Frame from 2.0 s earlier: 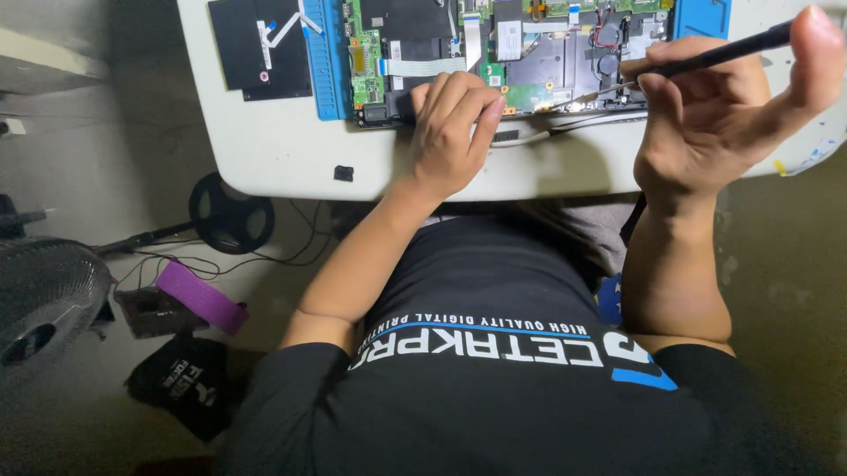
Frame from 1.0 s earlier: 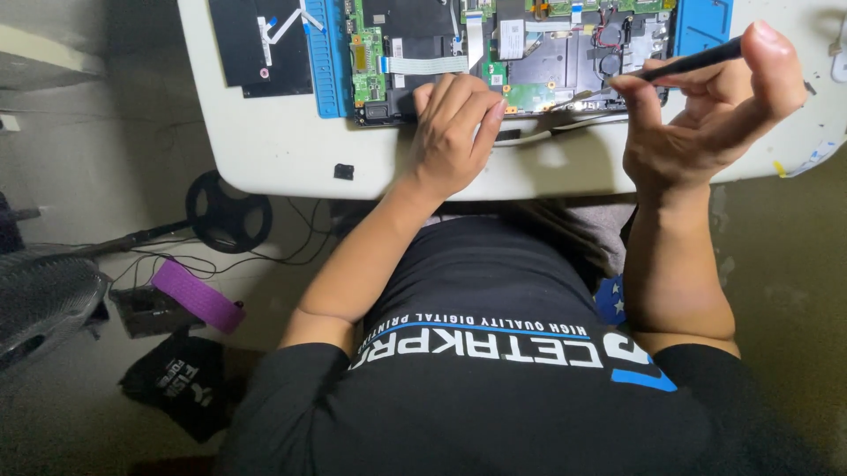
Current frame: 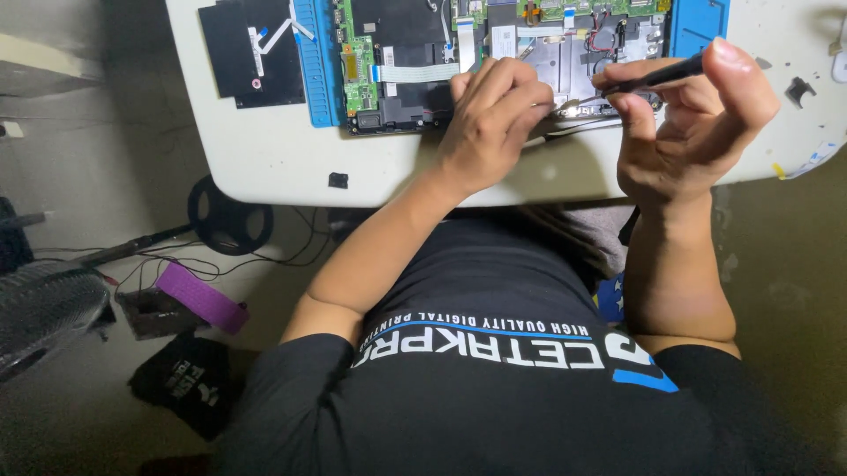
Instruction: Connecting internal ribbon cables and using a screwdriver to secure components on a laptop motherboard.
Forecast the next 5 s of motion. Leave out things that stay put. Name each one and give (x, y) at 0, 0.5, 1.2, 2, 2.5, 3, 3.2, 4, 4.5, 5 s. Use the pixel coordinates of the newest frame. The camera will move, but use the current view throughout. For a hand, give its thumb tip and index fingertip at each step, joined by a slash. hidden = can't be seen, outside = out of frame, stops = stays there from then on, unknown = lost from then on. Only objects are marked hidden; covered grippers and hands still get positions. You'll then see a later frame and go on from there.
black precision screwdriver: (633, 85) (644, 87) (631, 76) (614, 65) outside outside outside (678, 18) (606, 51) (588, 61)
left hand: (531, 103)/(542, 110) (444, 78)/(455, 102) (442, 30)/(458, 70) outside/(468, 37) outside outside outside outside/(463, 39) (415, 49)/(449, 82) (409, 50)/(443, 81)
right hand: (626, 87)/(715, 61) (649, 95)/(736, 77) (629, 83)/(722, 63) (620, 106)/(684, 41) outside unknown

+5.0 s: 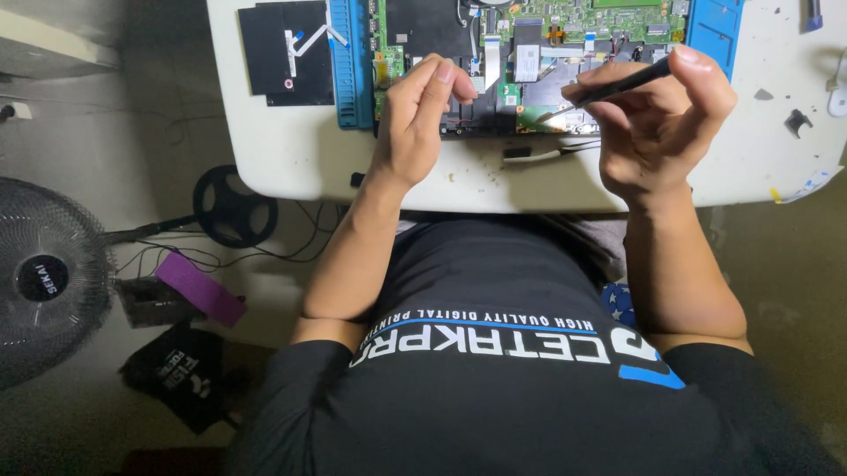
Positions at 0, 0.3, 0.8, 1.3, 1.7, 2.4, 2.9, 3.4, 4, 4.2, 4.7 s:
black precision screwdriver: (609, 91) (596, 102) (595, 115) (588, 115) (611, 109) (631, 93) (493, 167) (481, 144) (498, 152) stops
thin white bent ribbon cable with blue tips: (319, 32) (319, 32) (319, 32) (319, 32) (336, 36) (427, 43) (450, 39) (485, 63) (515, 70) (522, 82) (524, 100)
left hand: (445, 70)/(471, 98) (443, 70)/(472, 98) (414, 60)/(443, 91) (315, 43)/(304, 23) (328, 36)/(324, 39) (427, 42)/(430, 51) (458, 36)/(454, 50) (503, 56)/(498, 68) (528, 69)/(527, 80) (532, 82)/(527, 93) (534, 96)/(529, 107)
right hand: (594, 98)/(673, 62) (572, 114)/(650, 84) (592, 127)/(652, 116) (602, 125)/(661, 115) (613, 123)/(675, 113) (625, 101)/(695, 92) (521, 187)/(561, 193) (501, 160)/(526, 160) (531, 126)/(540, 124) (533, 128)/(545, 116) (539, 129)/(551, 127)

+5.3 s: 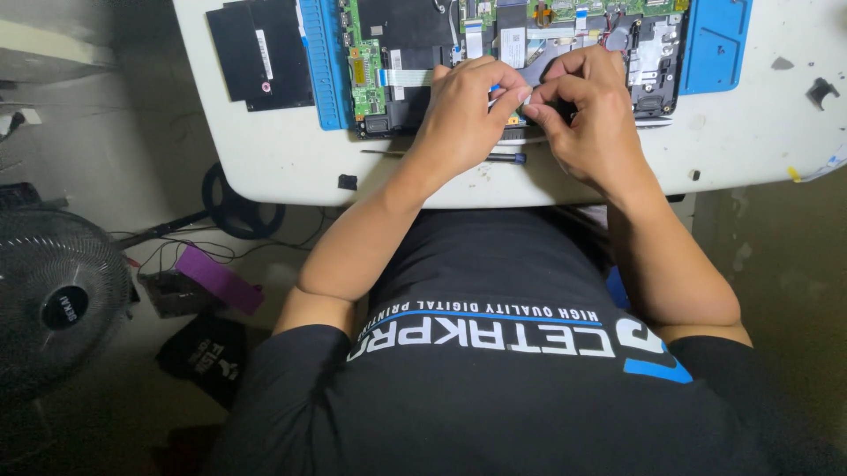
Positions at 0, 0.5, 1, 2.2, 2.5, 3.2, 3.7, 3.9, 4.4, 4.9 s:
thin white bent ribbon cable with blue tips: (516, 93) (517, 94) (516, 93) (518, 99) (516, 99) (500, 92) stops
left hand: (523, 91)/(520, 101) (524, 91)/(520, 100) (520, 91)/(517, 99) (518, 94)/(517, 102) (519, 94)/(516, 104) (480, 99)/(471, 56) (478, 90)/(478, 91) (479, 88)/(479, 97) (473, 85)/(474, 95) (471, 85)/(476, 95)
right hand: (525, 103)/(537, 106) (521, 101)/(535, 108) (526, 99)/(537, 108) (517, 122)/(533, 104) (512, 116)/(532, 105) (513, 108)/(522, 83) (529, 62)/(495, 68) (538, 57)/(497, 63) (543, 43)/(500, 71) (543, 21)/(522, 58)

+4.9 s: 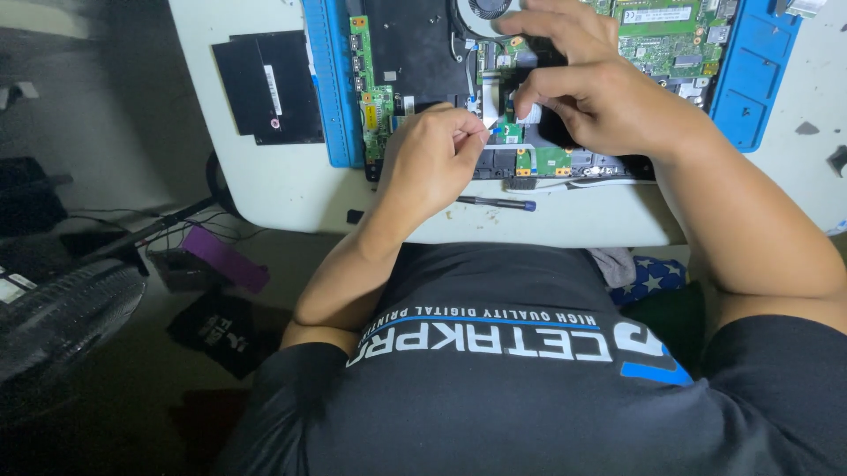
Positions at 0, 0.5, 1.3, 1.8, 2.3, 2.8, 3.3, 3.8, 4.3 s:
right hand: (557, 77)/(532, 121) (544, 78)/(526, 115) (546, 81)/(523, 113) (547, 83)/(524, 116) (545, 84)/(524, 115) (549, 82)/(524, 114) (552, 80)/(523, 112) (555, 87)/(506, 116) (557, 84)/(518, 114)

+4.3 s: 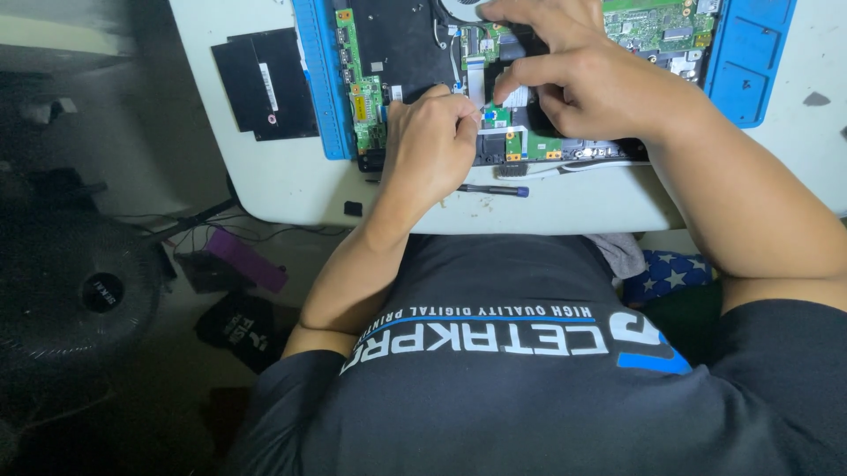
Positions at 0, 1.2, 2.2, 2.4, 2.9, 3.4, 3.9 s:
left hand: (466, 115)/(476, 135) (473, 115)/(477, 131) (473, 115)/(477, 133) (469, 115)/(473, 136) (471, 137)/(468, 125) (455, 131)/(447, 125) (330, 158)/(343, 77)
right hand: (544, 70)/(505, 101) (545, 71)/(504, 102) (537, 95)/(489, 109) (543, 92)/(485, 109) (634, 28)/(567, 42) (602, 40)/(540, 70) (603, 34)/(552, 56)

